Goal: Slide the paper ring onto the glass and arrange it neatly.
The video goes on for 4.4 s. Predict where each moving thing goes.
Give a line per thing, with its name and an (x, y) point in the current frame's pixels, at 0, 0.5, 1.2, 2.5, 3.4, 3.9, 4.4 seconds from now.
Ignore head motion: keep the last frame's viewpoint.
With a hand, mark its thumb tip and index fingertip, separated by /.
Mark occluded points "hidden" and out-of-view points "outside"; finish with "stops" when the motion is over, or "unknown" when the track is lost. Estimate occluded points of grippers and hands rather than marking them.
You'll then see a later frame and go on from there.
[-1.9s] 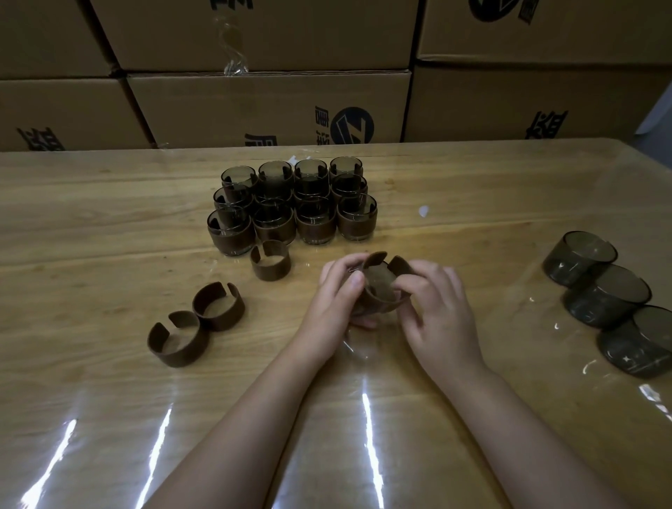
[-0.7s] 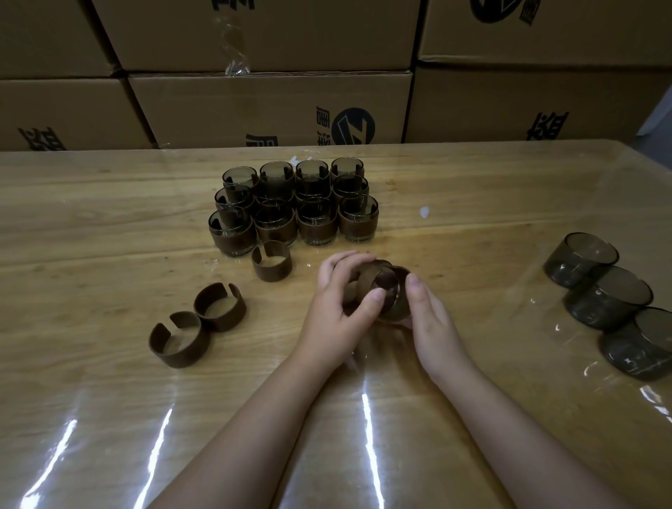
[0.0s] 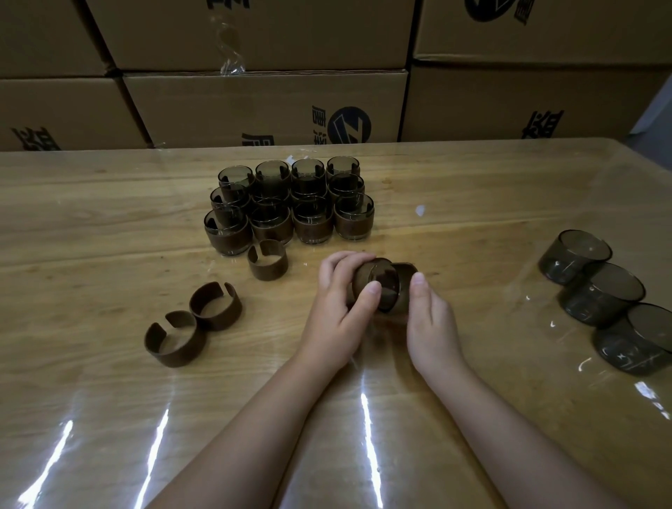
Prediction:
smoky glass cup: (373, 285) (374, 284) (369, 279) (378, 274) (361, 268) (372, 270) (374, 274)
brown paper ring: (400, 288) (403, 287) (372, 281) (378, 286) (361, 271) (372, 273) (374, 276)
left hand: (376, 284)/(376, 255) (377, 285)/(376, 254) (347, 259)/(355, 238) (354, 258)/(374, 248) (354, 266)/(351, 238) (366, 279)/(361, 239) (371, 285)/(364, 246)
right hand: (418, 275)/(387, 293) (419, 272)/(391, 295) (395, 271)/(370, 270) (401, 273)/(387, 251) (369, 295)/(384, 251) (386, 281)/(388, 242) (392, 279)/(387, 246)

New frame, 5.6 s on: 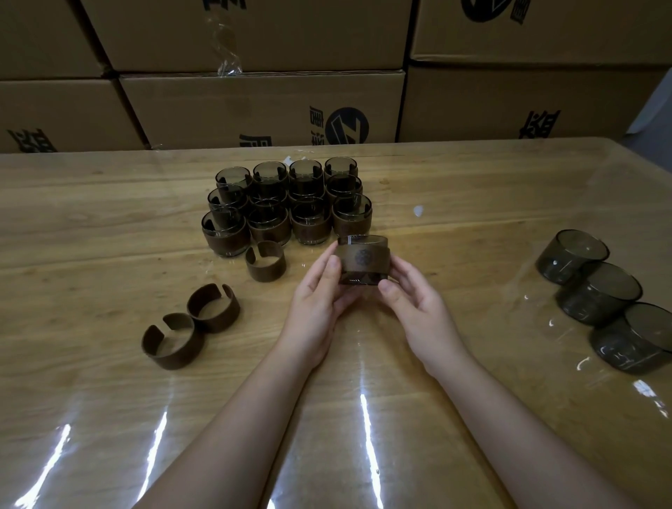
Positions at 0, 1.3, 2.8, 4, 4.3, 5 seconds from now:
smoky glass cup: (363, 259) (355, 273) (222, 258) stops
brown paper ring: (363, 259) (355, 273) (223, 269) stops
smoky glass cup: (572, 256) (572, 256) (572, 256) (572, 256) (578, 257) (350, 265)
left hand: (341, 260)/(344, 242) (364, 270)/(358, 260) (243, 266)/(205, 231) (374, 303)/(382, 317) (378, 310)/(380, 324) (357, 294)/(326, 246)
right hand: (378, 285)/(381, 252) (371, 294)/(380, 254) (381, 285)/(373, 270) (476, 268)/(482, 251) (521, 266)/(541, 255) (392, 278)/(369, 277)

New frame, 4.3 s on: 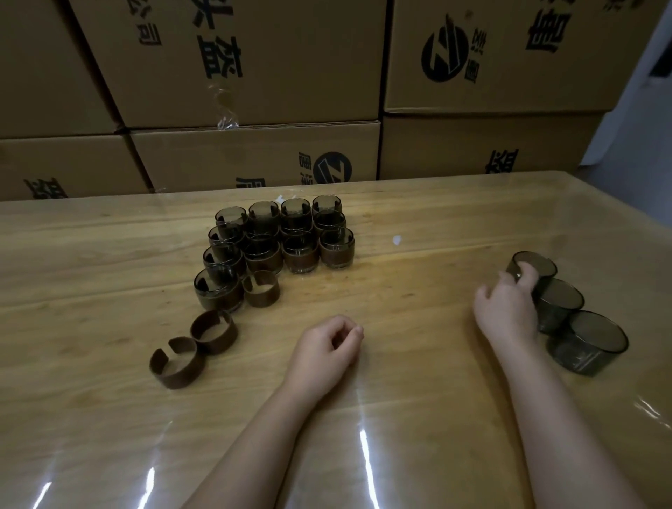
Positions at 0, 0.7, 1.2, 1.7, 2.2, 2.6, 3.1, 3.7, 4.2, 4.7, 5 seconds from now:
smoky glass cup: (530, 275) (332, 287) (315, 288) (320, 292) (320, 287) (335, 301) (309, 289) (331, 297) (312, 288) (339, 305) (336, 301)
left hand: (360, 328)/(363, 340) (342, 314)/(314, 273) (285, 278)/(334, 290) (292, 277)/(330, 287) (332, 301)/(306, 271) (340, 320)/(331, 275) (307, 295)/(300, 268) (344, 316)/(327, 274) (315, 300)/(301, 268) (349, 324)/(337, 281) (336, 319)/(326, 273)
right hand: (485, 285)/(503, 275) (369, 298)/(349, 297) (358, 309)/(349, 278) (337, 328)/(339, 280) (343, 326)/(343, 279) (345, 314)/(348, 273) (332, 322)/(335, 281) (345, 313)/(346, 274) (344, 313)/(337, 283) (354, 304)/(350, 271) (342, 313)/(351, 278)

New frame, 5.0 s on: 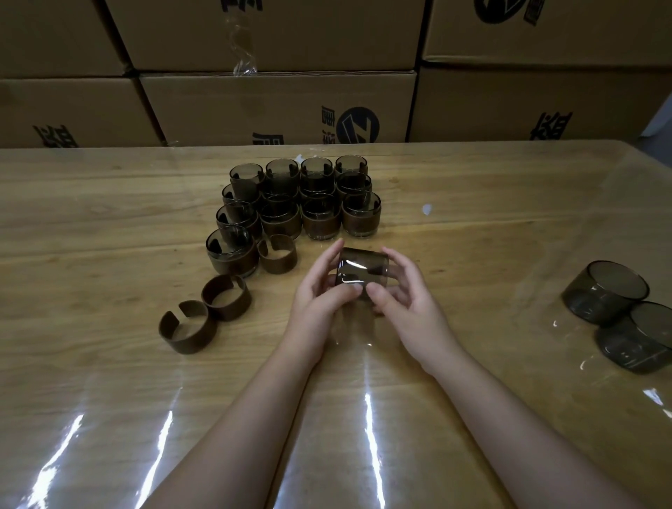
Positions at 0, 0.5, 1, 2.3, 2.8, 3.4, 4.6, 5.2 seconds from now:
smoky glass cup: (362, 272) (387, 257) (359, 281) (357, 290) (352, 283) (377, 293) (332, 262) (362, 278)
left hand: (359, 292)/(350, 240) (368, 281)/(362, 240) (366, 279)/(348, 235) (367, 274)/(365, 256) (341, 256)/(352, 254) (376, 279)/(371, 256) (295, 242)/(359, 271) (333, 254)/(378, 267)
right hand: (366, 285)/(378, 247) (389, 273)/(409, 246) (353, 301)/(375, 261) (374, 279)/(356, 279) (349, 309)/(349, 263) (390, 276)/(370, 273) (339, 311)/(321, 273) (356, 297)/(384, 239)

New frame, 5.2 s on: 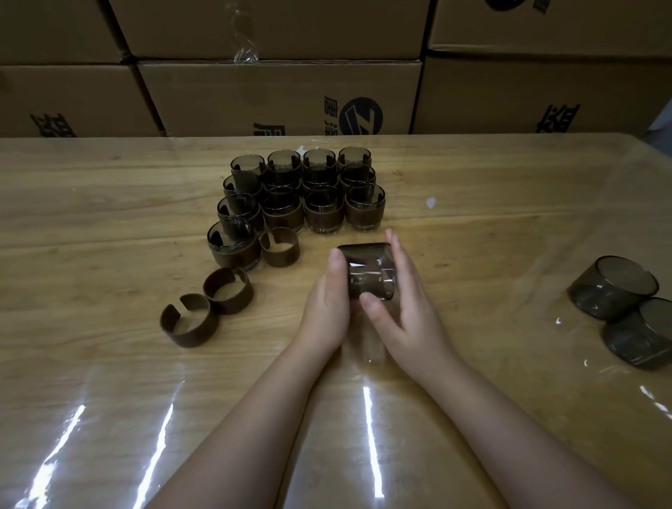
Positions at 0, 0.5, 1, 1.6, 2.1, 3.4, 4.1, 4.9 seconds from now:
smoky glass cup: (366, 272) (368, 272) (364, 266) (340, 260) (341, 254) (366, 259) (373, 269) (374, 266)
brown paper ring: (279, 247) (279, 247) (279, 247) (279, 247) (299, 233) (373, 258) (395, 271) (386, 266)
left hand: (337, 247)/(382, 261) (372, 265)/(353, 233) (395, 284)/(359, 233) (337, 248)/(367, 245) (331, 243)/(360, 230) (367, 257)/(362, 232) (390, 278)/(382, 243) (363, 255)/(370, 242)
right hand: (361, 292)/(390, 232) (368, 280)/(366, 244) (390, 267)/(351, 282) (356, 256)/(346, 267) (349, 250)/(343, 264) (389, 276)/(385, 248) (413, 260)/(386, 258) (397, 261)/(378, 264)

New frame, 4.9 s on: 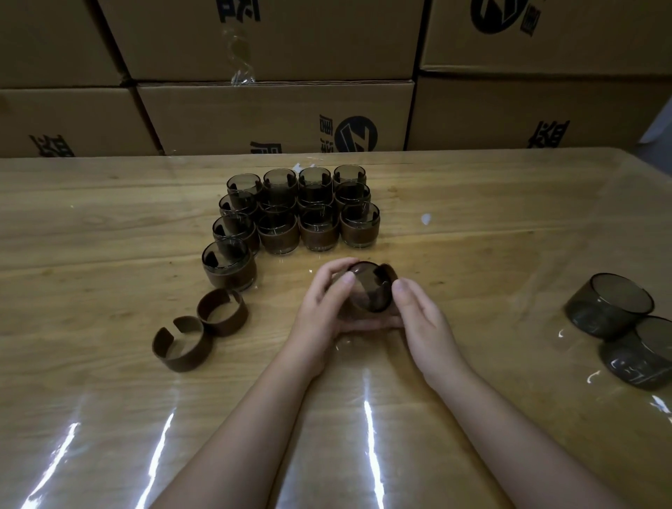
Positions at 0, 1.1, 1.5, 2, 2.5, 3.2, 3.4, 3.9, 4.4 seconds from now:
brown paper ring: (380, 288) (371, 301) (381, 299) (375, 284) (369, 278) (372, 282) (372, 282) (371, 284) (368, 273)
left hand: (357, 277)/(364, 263) (351, 272)/(373, 262) (363, 270)/(384, 274) (386, 310)/(363, 264) (361, 279)/(356, 252) (364, 286)/(359, 252) (367, 286)/(359, 253) (363, 287)/(355, 251) (355, 277)/(359, 260)
right hand: (392, 281)/(373, 283) (394, 284)/(374, 264) (405, 279)/(382, 267) (394, 286)/(398, 255) (384, 292)/(389, 251) (386, 291)/(388, 252) (384, 289)/(387, 253) (385, 292)/(387, 254) (374, 304)/(386, 261)

